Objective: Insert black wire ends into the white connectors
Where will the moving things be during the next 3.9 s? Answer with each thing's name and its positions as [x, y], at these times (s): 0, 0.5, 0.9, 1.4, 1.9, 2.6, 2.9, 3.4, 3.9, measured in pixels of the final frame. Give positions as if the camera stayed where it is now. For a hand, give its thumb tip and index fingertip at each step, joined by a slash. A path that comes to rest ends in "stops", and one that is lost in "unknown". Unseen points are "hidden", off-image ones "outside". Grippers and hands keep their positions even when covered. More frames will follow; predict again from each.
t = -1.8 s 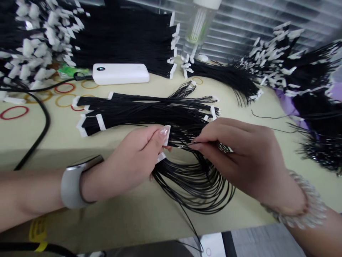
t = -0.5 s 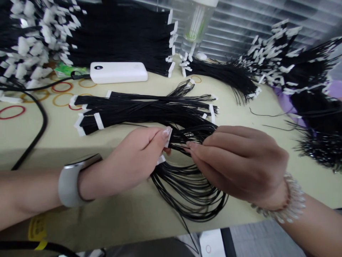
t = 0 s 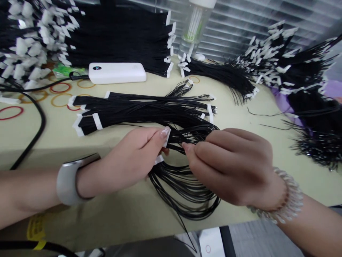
black wire harness with white connectors: [183, 186] [184, 195] [186, 189] [181, 198] [193, 169] [187, 179] [186, 181] [185, 185] [187, 193]
left hand: [171, 129]/[160, 155] [172, 136]/[157, 157] [169, 130]/[158, 152] [166, 121]/[155, 146] [168, 127]/[156, 150] [168, 130]/[157, 152] stops
right hand: [191, 156]/[197, 164] [186, 155]/[196, 168] [194, 155]/[202, 147] [184, 187]/[195, 202] [249, 102]/[235, 102] [193, 143]/[188, 148] [190, 143]/[186, 148] [186, 142]/[189, 153] [183, 148]/[183, 155]

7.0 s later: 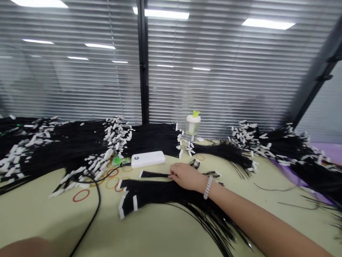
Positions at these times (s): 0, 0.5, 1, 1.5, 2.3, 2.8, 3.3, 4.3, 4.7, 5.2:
black wire harness with white connectors: [174, 176] [176, 177] [193, 158] [229, 134] [190, 225] [188, 224] [189, 223] [204, 219] [204, 230] [204, 233]
right hand: [170, 179]/[169, 172] [171, 179]/[170, 172] [179, 150]/[178, 148] [218, 141]/[223, 137] [185, 189]/[197, 205] [188, 194]/[196, 208] [188, 197]/[191, 204] [187, 184]/[214, 197] [186, 193]/[200, 205] [186, 200]/[192, 208]

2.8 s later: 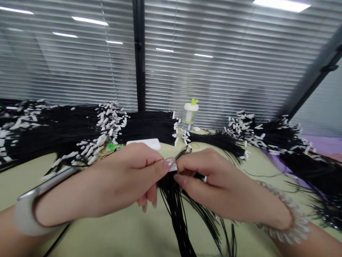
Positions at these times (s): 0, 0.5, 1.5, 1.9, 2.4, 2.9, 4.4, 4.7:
black wire harness with white connectors: [176, 206] [178, 205] [195, 200] [194, 211] [193, 214] [196, 212] [189, 138] [194, 134]
left hand: [171, 164]/[156, 199] [170, 158]/[162, 186] [174, 141]/[162, 182] [170, 155]/[154, 188] [173, 158]/[156, 186] [171, 154]/[154, 181] [149, 127]/[120, 163] [151, 128]/[125, 163]
right hand: [179, 178]/[187, 191] [179, 180]/[182, 187] [179, 168]/[206, 180] [177, 177]/[191, 188] [177, 183]/[182, 191] [173, 181]/[183, 188] [204, 143]/[204, 150] [210, 135]/[211, 141]

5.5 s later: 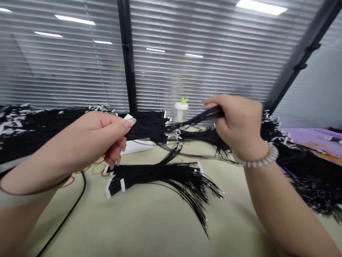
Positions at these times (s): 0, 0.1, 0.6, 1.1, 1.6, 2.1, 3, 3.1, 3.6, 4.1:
black wire harness with white connectors: [192, 121] [194, 121] [203, 128] [210, 146] [206, 146] [157, 184] [218, 175] [199, 172] [187, 190] [184, 195]
left hand: [138, 126]/[122, 156] [138, 130]/[122, 159] [153, 139]/[136, 161] [155, 140]/[136, 163] [140, 123]/[127, 149] [142, 131]/[141, 138] [171, 178]/[166, 181] [165, 175]/[158, 185] [159, 166]/[160, 181] [160, 168]/[162, 183]
right hand: [211, 108]/[199, 108] [219, 102]/[210, 102] [223, 103]/[211, 107] [201, 125]/[194, 131] [237, 131]/[227, 134] [160, 241]/[144, 211] [329, 82]/[244, 98] [205, 115]/[205, 127] [174, 170]/[183, 176] [170, 184]/[168, 173]

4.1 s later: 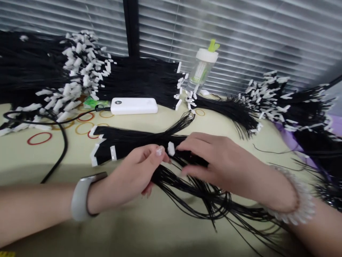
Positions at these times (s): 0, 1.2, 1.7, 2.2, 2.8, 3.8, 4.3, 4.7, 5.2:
black wire harness with white connectors: [200, 191] [203, 197] [200, 206] [197, 209] [196, 217] [194, 209] [192, 212] [190, 211] [189, 212]
left hand: [168, 146]/[167, 164] [163, 143]/[160, 160] [160, 145]/[160, 161] [163, 148]/[161, 165] [165, 159]/[160, 175] [161, 150]/[162, 174] [158, 151]/[160, 170] [159, 150]/[160, 173] [162, 153]/[160, 177]
right hand: [181, 172]/[178, 153] [194, 173]/[219, 172] [211, 196]/[234, 211] [178, 183]/[180, 200] [177, 185]/[169, 194] [191, 157]/[193, 160] [185, 163]/[180, 163] [185, 167]/[181, 165] [186, 170]/[180, 168]

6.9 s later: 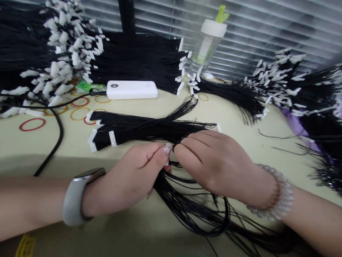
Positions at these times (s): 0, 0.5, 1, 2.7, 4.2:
black wire harness with white connectors: [195, 208] [202, 204] [207, 211] [203, 189] [194, 203]
left hand: [172, 148]/[165, 169] [169, 142]/[165, 164] [168, 137]/[165, 158] [164, 137]/[166, 158] [171, 147]/[169, 169]
right hand: [182, 155]/[187, 163] [189, 154]/[199, 144] [192, 184]/[196, 190] unknown

